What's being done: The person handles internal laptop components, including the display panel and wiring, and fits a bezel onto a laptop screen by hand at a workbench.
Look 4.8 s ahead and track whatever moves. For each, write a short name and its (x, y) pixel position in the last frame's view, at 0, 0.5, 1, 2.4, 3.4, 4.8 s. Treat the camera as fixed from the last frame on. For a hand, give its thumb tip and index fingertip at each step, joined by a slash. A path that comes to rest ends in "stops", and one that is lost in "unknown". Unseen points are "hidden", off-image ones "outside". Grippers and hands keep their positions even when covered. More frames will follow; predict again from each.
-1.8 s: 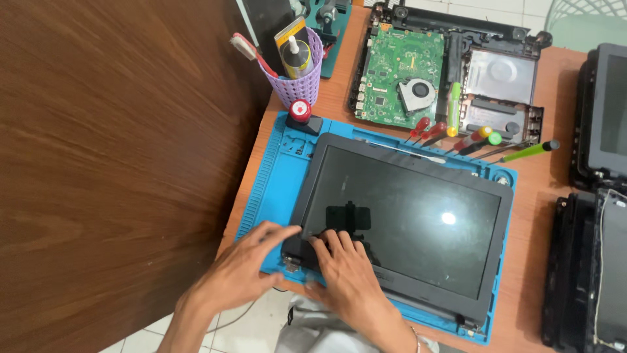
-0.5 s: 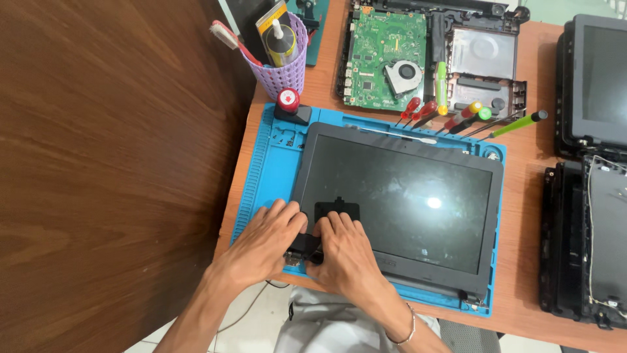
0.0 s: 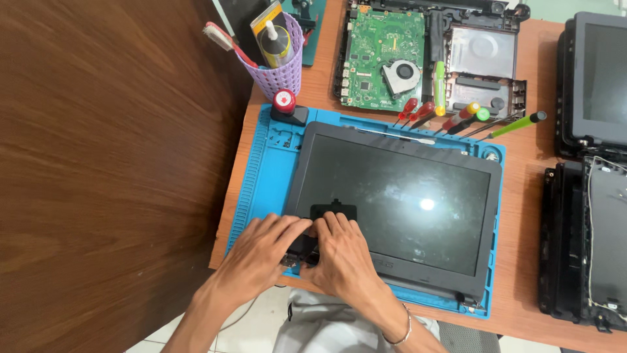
left hand: (279, 264)/(305, 226) (278, 254)/(309, 212) (296, 270)/(312, 226) (392, 290)/(387, 248) (454, 292)/(456, 263) (455, 290)/(463, 255)
right hand: (311, 261)/(317, 236) (311, 263)/(316, 237) (350, 279)/(360, 247) (466, 287)/(460, 266) (480, 307)/(477, 265) (472, 304)/(477, 287)

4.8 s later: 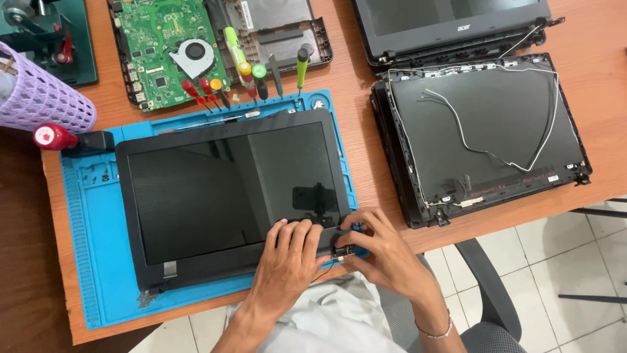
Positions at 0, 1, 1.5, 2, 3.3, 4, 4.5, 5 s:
laptop screen with dark grey bezel: (236, 200) (233, 207) (237, 207) (234, 210) (236, 212) (237, 214) stops
left hand: (328, 259)/(318, 225) (288, 278)/(275, 244) (291, 278)/(277, 244) (307, 276)/(291, 242) (252, 294)/(236, 261) (203, 303)/(199, 267) (162, 317)/(145, 262) (175, 318)/(161, 279)
right hand: (345, 265)/(343, 249) (329, 275)/(324, 244) (324, 277)/(317, 240) (322, 277)/(317, 235) (266, 318)/(255, 253) (217, 304)/(206, 267) (204, 306)/(189, 272) (192, 303)/(185, 271)

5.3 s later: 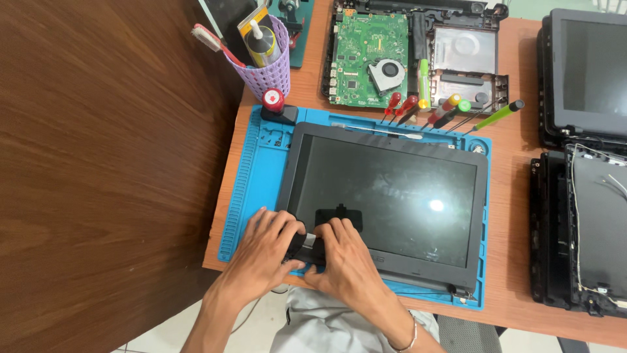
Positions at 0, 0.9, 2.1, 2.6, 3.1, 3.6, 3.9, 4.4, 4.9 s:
left hand: (302, 270)/(303, 233) (283, 267)/(297, 231) (284, 265)/(292, 238) (276, 264)/(277, 258) (281, 261)/(281, 259) (271, 259)/(278, 252) (275, 259)/(280, 252) (282, 265)/(283, 252) (293, 266)/(291, 234)

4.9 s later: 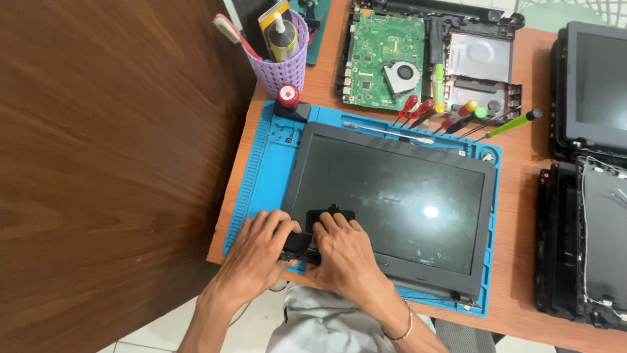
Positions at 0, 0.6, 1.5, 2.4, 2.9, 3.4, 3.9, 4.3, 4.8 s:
left hand: (296, 266)/(296, 233) (294, 213)/(284, 182) (294, 201)/(285, 194) (290, 202)/(284, 189) (284, 202)/(280, 176) (284, 199)/(279, 178) (294, 187)/(282, 168) (296, 185)/(289, 176) (291, 186)/(283, 183)
right hand: (312, 263)/(320, 240) (307, 266)/(322, 239) (313, 261)/(315, 231) (317, 208)/(300, 177) (323, 207)/(300, 178) (323, 209)/(300, 178) (326, 208)/(302, 180) stops

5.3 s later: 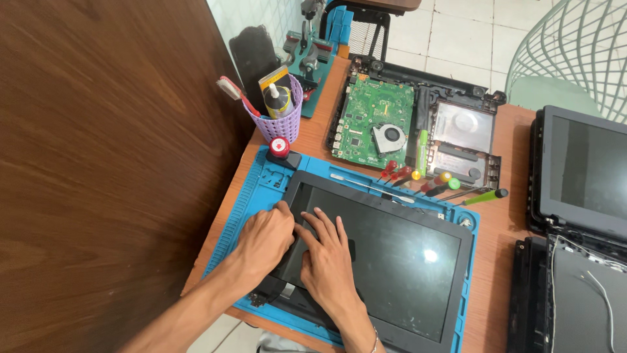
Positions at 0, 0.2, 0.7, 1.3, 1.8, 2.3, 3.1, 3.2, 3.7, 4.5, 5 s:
left hand: (282, 230)/(279, 222) (284, 229)/(278, 212) (283, 230)/(278, 213) (282, 230)/(269, 212) (285, 230)/(280, 214) (285, 228)/(281, 219) (285, 232)/(270, 223) (293, 231)/(282, 216) (389, 283)/(391, 267) (370, 192)/(375, 184) (368, 186)/(366, 183)
right hand: (314, 256)/(295, 226) (313, 257)/(297, 229) (313, 257)/(296, 227) (312, 257)/(295, 226) (311, 258)/(294, 226) (310, 258)/(295, 227) (324, 269)/(318, 237) (340, 277)/(337, 242) (441, 301)/(460, 292) (444, 297)/(457, 294) (441, 290)/(453, 288)

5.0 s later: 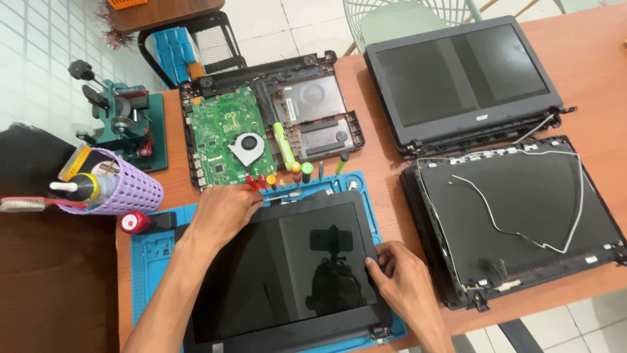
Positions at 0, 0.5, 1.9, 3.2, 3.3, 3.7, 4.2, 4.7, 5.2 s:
laptop screen with dark grey bezel: (282, 275) (280, 273) (276, 269) (277, 273) (278, 272) (276, 267) (281, 263) stops
left hand: (259, 205)/(256, 203) (235, 205)/(238, 195) (219, 202)/(218, 197) (200, 217)/(199, 213) (203, 218)/(200, 213) (221, 216)/(219, 212) (225, 218)/(224, 215) (229, 219)/(225, 217) (232, 219)/(227, 218)
right hand: (368, 263)/(380, 254) (363, 231)/(373, 226) (314, 217)/(299, 192) (308, 198)/(314, 192) (317, 200)/(319, 190) (351, 189)/(354, 186) (351, 175)/(351, 167) (363, 178)/(346, 173) (367, 178)/(349, 174)

